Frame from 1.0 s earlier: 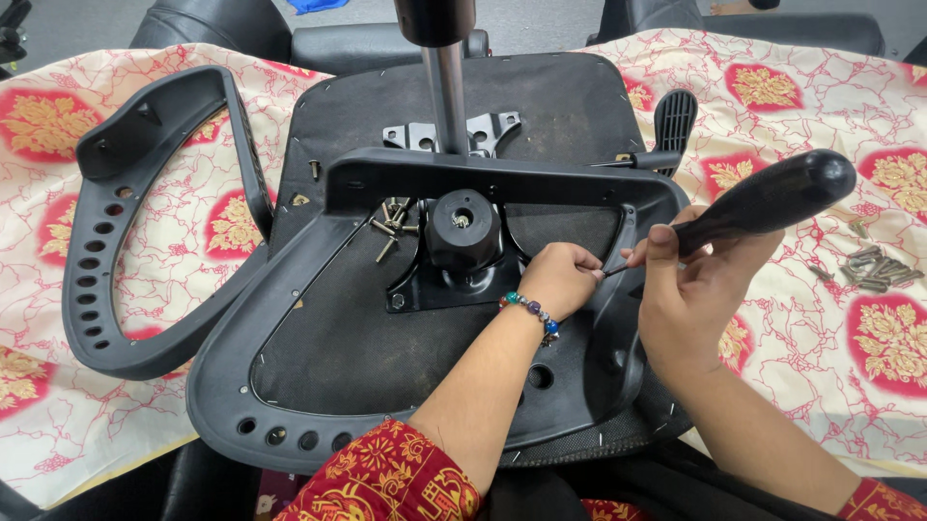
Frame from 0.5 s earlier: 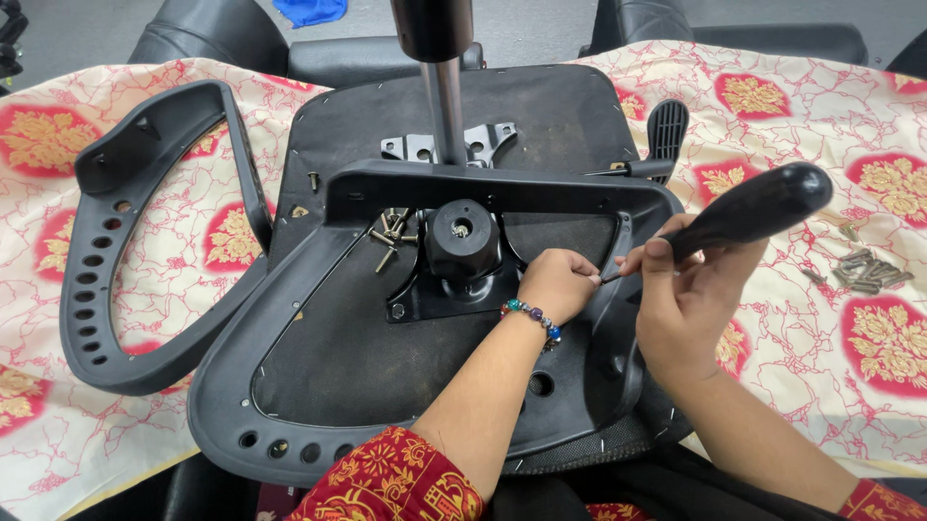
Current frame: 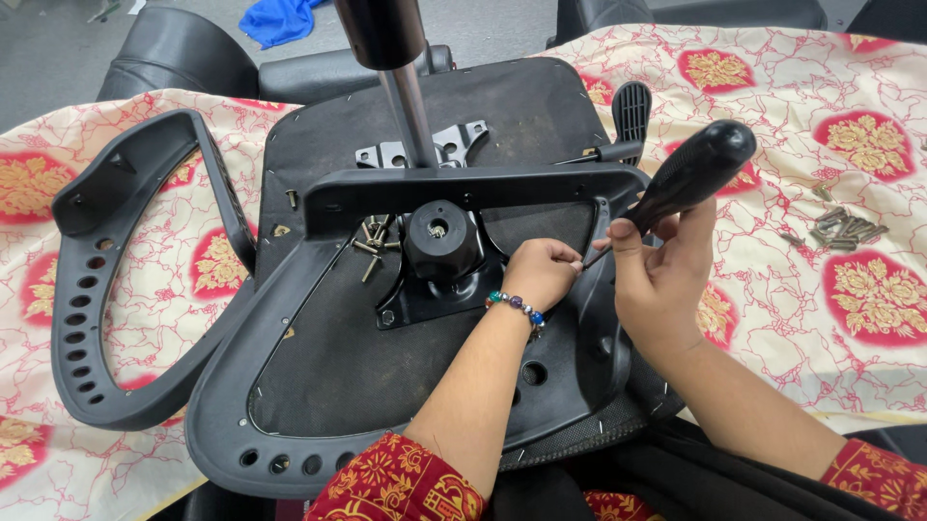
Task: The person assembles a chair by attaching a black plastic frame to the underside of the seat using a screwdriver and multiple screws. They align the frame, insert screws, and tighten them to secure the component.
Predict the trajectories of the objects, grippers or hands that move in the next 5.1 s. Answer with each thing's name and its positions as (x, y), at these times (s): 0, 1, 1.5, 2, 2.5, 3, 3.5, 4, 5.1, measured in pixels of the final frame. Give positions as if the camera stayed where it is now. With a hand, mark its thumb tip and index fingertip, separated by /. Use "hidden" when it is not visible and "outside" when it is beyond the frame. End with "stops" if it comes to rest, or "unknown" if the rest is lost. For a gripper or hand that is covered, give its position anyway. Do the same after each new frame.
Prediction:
black-handled screwdriver: (674, 185) (655, 174) (652, 165) (656, 161) (616, 176) (641, 163) (640, 167) (651, 154) (625, 171)
left hand: (581, 265)/(580, 263) (597, 278)/(585, 263) (595, 278)/(584, 263) (596, 277)/(585, 264) (595, 276)/(582, 262) (593, 274)/(583, 266) (596, 277)/(585, 266) (594, 275)/(582, 266) (588, 276)/(579, 270)
right hand: (617, 218)/(659, 183) (651, 219)/(607, 198) (643, 188)/(614, 201) (688, 180)/(608, 194) (603, 224)/(590, 199) (645, 185)/(607, 192) (652, 187)/(605, 205) (657, 185)/(617, 185) (647, 173)/(602, 224)

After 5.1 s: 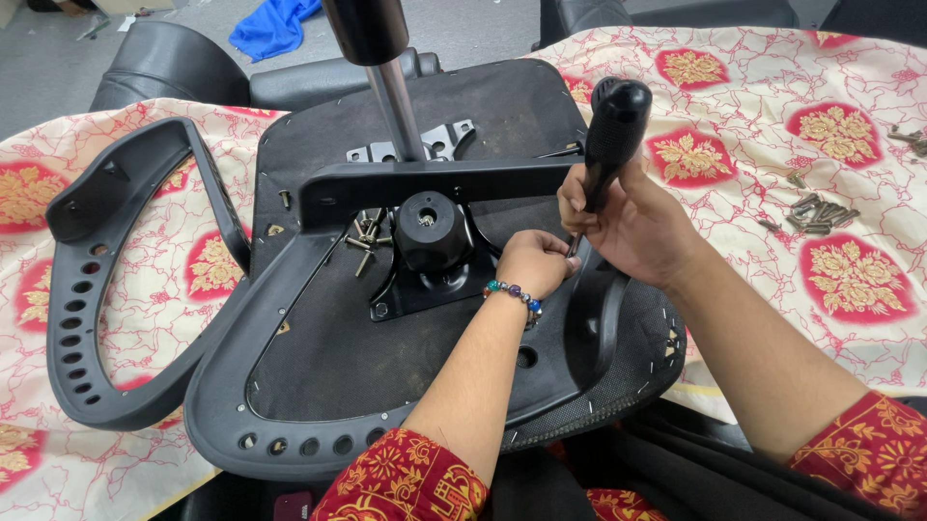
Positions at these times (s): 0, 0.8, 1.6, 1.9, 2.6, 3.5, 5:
black-handled screwdriver: (605, 152) (619, 138) (681, 156) (688, 158) (689, 151) (585, 180) (647, 132)
right hand: (626, 152)/(587, 204) (640, 155)/(594, 167) (638, 204)/(621, 197) (626, 205)/(635, 190) (646, 172)/(669, 142) (598, 207)/(572, 176) (676, 143)/(617, 174)

